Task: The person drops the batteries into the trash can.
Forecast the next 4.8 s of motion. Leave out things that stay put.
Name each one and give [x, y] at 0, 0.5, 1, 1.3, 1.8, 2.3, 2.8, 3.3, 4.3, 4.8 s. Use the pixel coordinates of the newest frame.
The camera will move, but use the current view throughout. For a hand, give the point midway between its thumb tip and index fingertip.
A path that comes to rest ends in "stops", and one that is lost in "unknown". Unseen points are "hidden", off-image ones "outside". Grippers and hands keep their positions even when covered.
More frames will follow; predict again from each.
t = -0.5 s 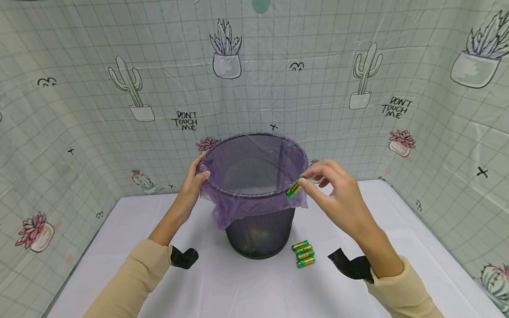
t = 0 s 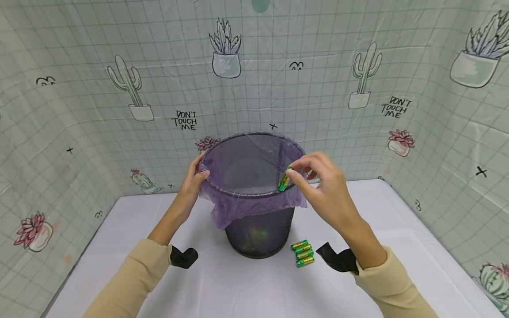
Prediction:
green and gold AA battery: [285, 180] [272, 186] hidden hidden hidden hidden hidden hidden hidden hidden
green and gold AA battery: [305, 261] [305, 261] [305, 261] [305, 261] [305, 261] [305, 261] [305, 261] [303, 265] [315, 243] [319, 204]
right hand: [292, 172] [275, 182] [287, 177] [312, 188] [318, 225] [315, 255] [314, 260] [311, 262] [322, 240] [332, 204]

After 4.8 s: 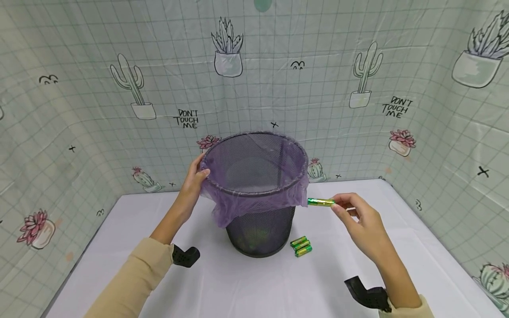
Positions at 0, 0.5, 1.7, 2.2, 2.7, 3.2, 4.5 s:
green and gold AA battery: [321, 202] [307, 175] hidden hidden hidden hidden hidden
right hand: [333, 203] [320, 177] [301, 175] [316, 185] [316, 219] [311, 240] [303, 257]

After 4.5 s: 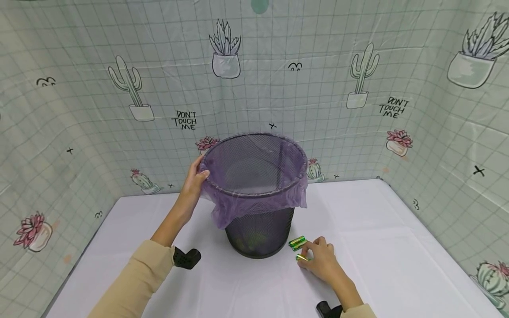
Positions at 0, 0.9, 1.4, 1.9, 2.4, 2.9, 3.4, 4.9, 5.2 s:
green and gold AA battery: [302, 258] [305, 232] [308, 197] [292, 175] hidden hidden hidden hidden hidden
right hand: [302, 257] [307, 227] [312, 195] [296, 173] [306, 176] [309, 210] [308, 234] [310, 248] [310, 249]

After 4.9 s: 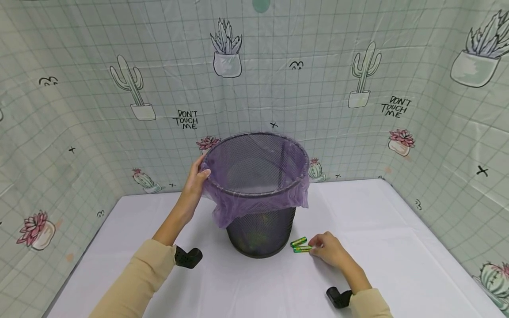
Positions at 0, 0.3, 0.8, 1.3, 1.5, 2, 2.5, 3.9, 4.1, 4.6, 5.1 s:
green and gold AA battery: [302, 250] [302, 251] [302, 245] [304, 225] [304, 218] [311, 205] [307, 183] hidden hidden hidden hidden
right hand: [312, 248] [311, 249] [312, 241] [311, 223] [313, 217] [319, 202] [313, 176] [314, 192] [312, 208] [303, 234] [299, 248]

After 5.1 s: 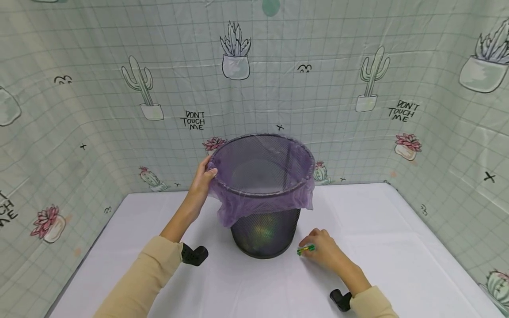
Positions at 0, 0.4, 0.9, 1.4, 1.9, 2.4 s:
green and gold AA battery: [306, 249] [305, 250] [301, 249] [307, 246] [315, 212] [294, 172]
right hand: [303, 250] [301, 253] [302, 252] [307, 239] [321, 205] [301, 169]

